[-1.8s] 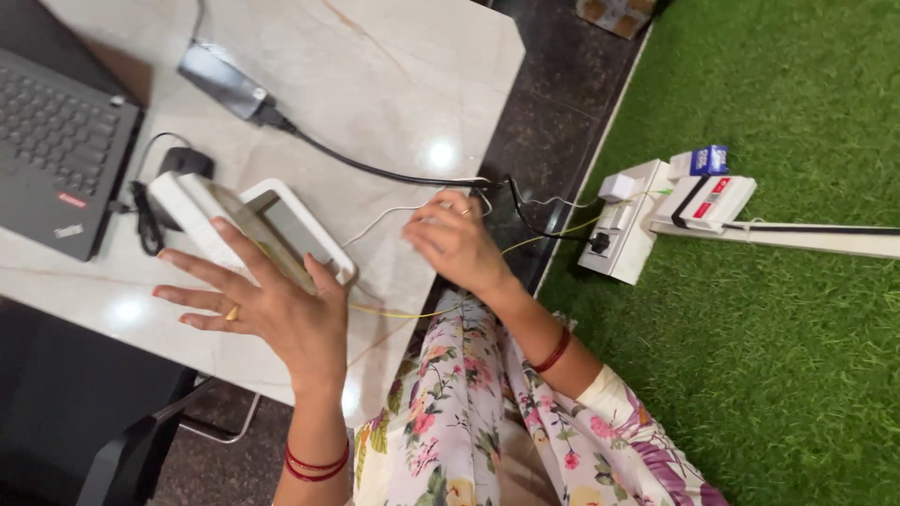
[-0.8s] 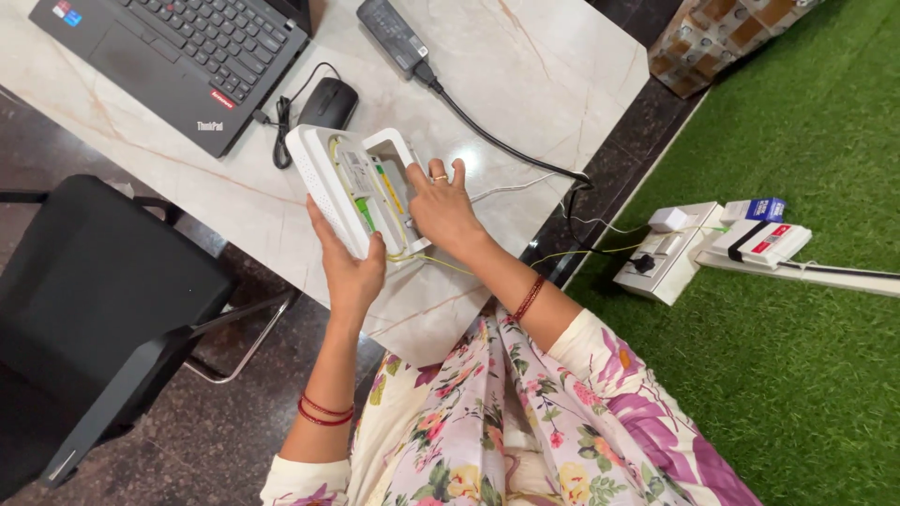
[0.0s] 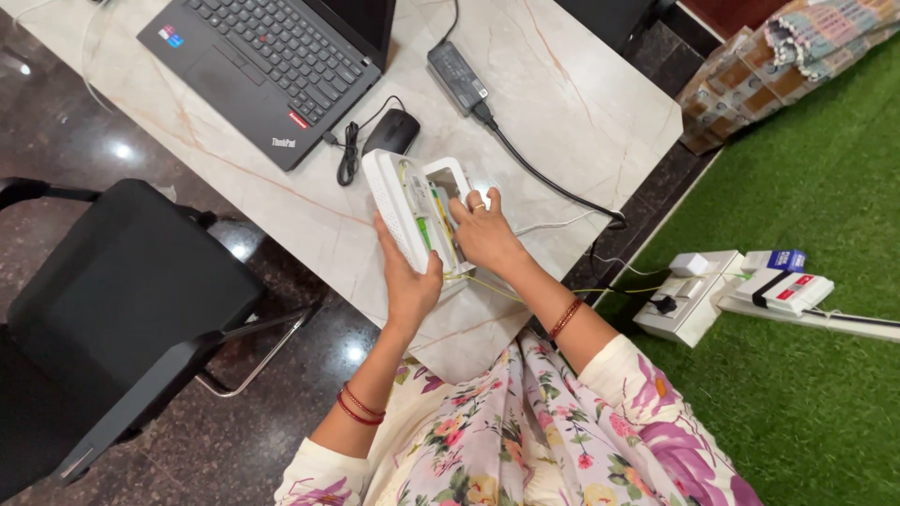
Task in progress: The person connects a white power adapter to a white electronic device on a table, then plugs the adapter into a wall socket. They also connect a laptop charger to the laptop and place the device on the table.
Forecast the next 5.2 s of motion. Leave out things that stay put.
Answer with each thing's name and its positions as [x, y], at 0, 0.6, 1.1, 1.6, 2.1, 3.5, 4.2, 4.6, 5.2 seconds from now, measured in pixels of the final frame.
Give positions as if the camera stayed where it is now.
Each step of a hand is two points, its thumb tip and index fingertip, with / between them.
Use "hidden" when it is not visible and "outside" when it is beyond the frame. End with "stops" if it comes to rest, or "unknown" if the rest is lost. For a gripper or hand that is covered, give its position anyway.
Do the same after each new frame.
white router with stand: [415, 214] [412, 213] [422, 221] [403, 242] [406, 235] [451, 205] [459, 196] [463, 205] [466, 220]
left hand: [433, 255]/[374, 213] [431, 255]/[372, 213] [433, 261]/[375, 220] [393, 281]/[349, 242] [398, 279]/[351, 238] [479, 247]/[450, 187] [512, 233]/[477, 178] [523, 241]/[479, 187] [406, 203]/[383, 149]
right hand: [467, 235]/[470, 234] [464, 242]/[468, 237] [504, 220]/[495, 205] [475, 260]/[462, 246] [456, 259]/[454, 249] [537, 277]/[537, 262] [537, 280]/[531, 255] [512, 287]/[527, 235] [492, 279]/[507, 231]

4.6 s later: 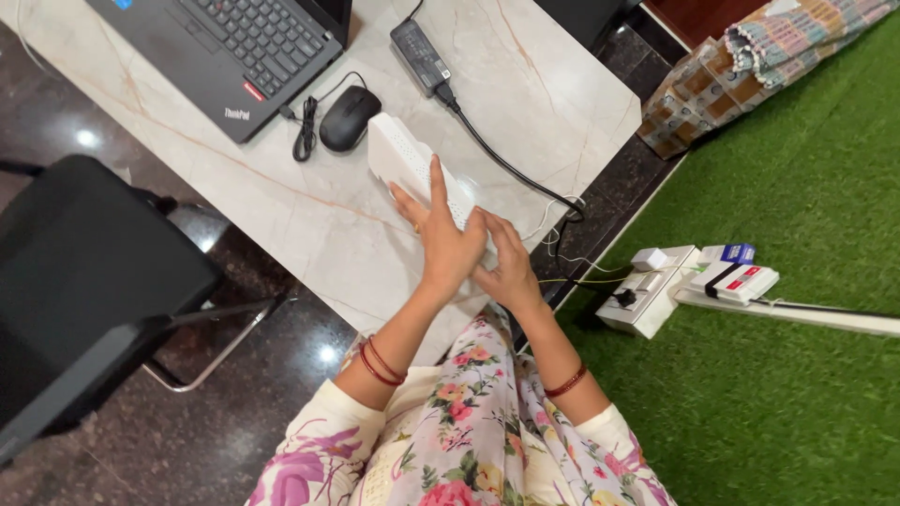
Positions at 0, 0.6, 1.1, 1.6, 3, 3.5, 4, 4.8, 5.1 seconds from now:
white router with stand: [419, 176] [417, 189] [399, 172] stops
black laptop charger brick: [420, 56] [420, 56] [420, 56] [424, 86] [414, 71] [414, 71] [414, 71] [389, 83] [370, 81]
black mains power cord: [509, 167] [509, 167] [487, 140] [453, 133] [487, 150] [487, 150] [487, 150] [493, 144] [444, 115]
left hand: [475, 211]/[432, 155] [360, 169]/[337, 114] [364, 107]/[360, 65] [409, 112]/[423, 43] [285, 85]/[291, 59] [254, 129]/[251, 110] [280, 110]/[278, 88] [385, 100]/[406, 65] [374, 100]/[389, 64]
right hand: [464, 258]/[480, 206] [444, 249]/[460, 202] [468, 147]/[470, 138] [434, 123]/[446, 114] [468, 79]/[483, 58] [267, 132]/[275, 115] [335, 81]/[343, 72] [409, 104]/[422, 93] [398, 95]/[407, 77]

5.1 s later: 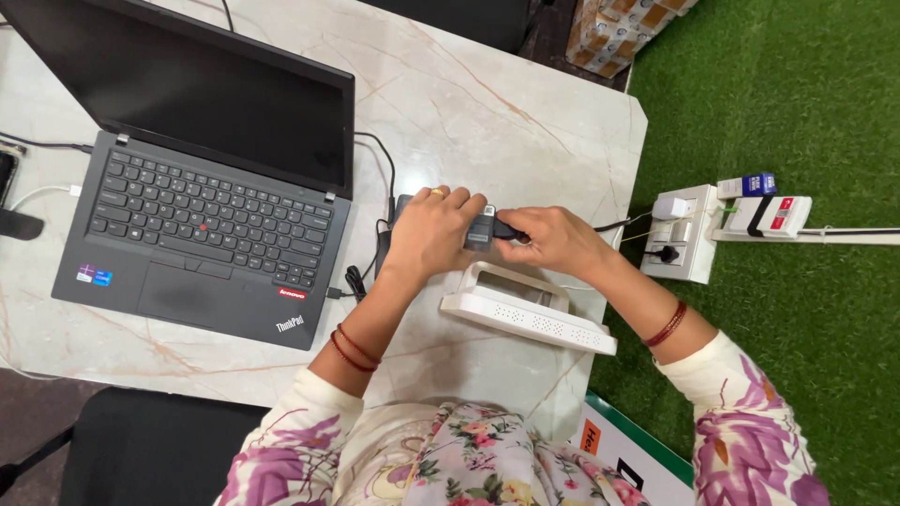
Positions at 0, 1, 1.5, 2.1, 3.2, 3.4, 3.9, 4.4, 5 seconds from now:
black laptop charger brick: [447, 222] [488, 251] [478, 249] [457, 243] [453, 236] [446, 226] [448, 222] [445, 223] [453, 217]
black mains power cord: [541, 232] [612, 281] [558, 272] [539, 267] [535, 276] [532, 267] [525, 255] [519, 253] [530, 257]
left hand: [468, 247]/[475, 209] [501, 252]/[510, 218] [497, 276]/[523, 214] [481, 279]/[505, 213] [476, 270]/[505, 216] [475, 258]/[501, 207] [477, 258]/[502, 204] [483, 259]/[503, 202] [479, 255]/[511, 201]
right hand: [502, 244]/[501, 218] [599, 300]/[602, 257] [552, 300]/[562, 252] [532, 292]/[546, 256] [510, 293]/[529, 256] [526, 288]/[537, 252] [528, 271]/[539, 249] [527, 268]/[536, 247] [530, 275]/[543, 249]

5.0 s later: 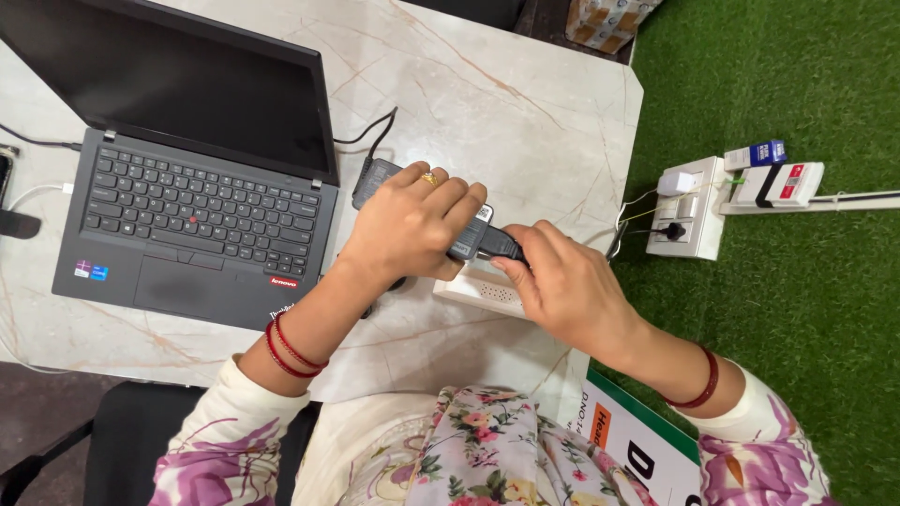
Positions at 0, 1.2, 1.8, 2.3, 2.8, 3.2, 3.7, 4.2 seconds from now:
black laptop charger brick: [422, 209] [414, 185] [435, 149] [430, 173] [433, 163] [425, 161] [409, 159] [317, 196]
black mains power cord: [503, 245] [490, 196] [576, 197] [569, 191] [570, 188] [559, 187] [551, 187] [523, 210]
left hand: [449, 246]/[476, 189] [440, 212]/[457, 152] [382, 163]/[375, 129] [378, 109]/[408, 121] [378, 80]/[357, 55] [389, 132]/[341, 83] [383, 194]/[352, 134] [355, 249]/[325, 181]
right hand: [499, 262]/[511, 234] [475, 210]/[484, 189] [483, 173]/[485, 156] [478, 186]/[478, 167] [477, 184]/[479, 166] [464, 184]/[469, 167] [450, 191]/[462, 154] [397, 247]/[406, 151]

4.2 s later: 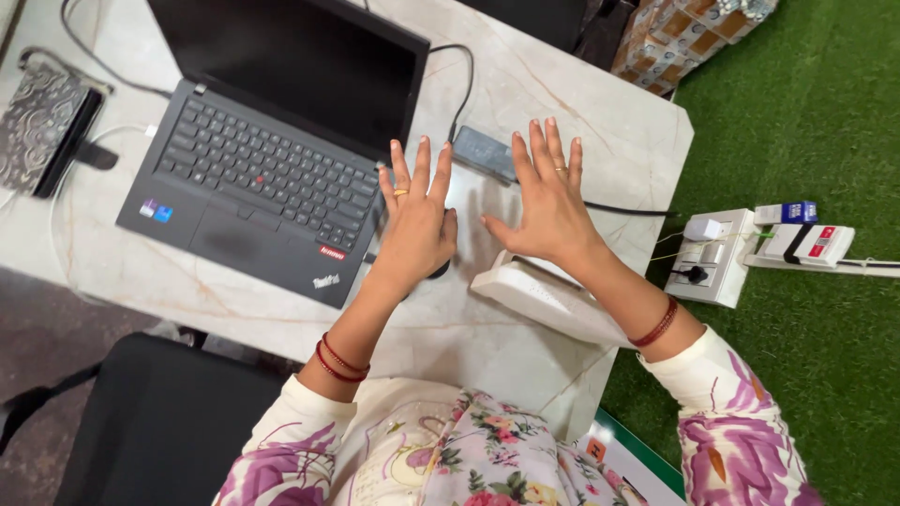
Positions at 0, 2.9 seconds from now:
right hand: [487, 223]/[520, 136] [376, 365]/[356, 330]

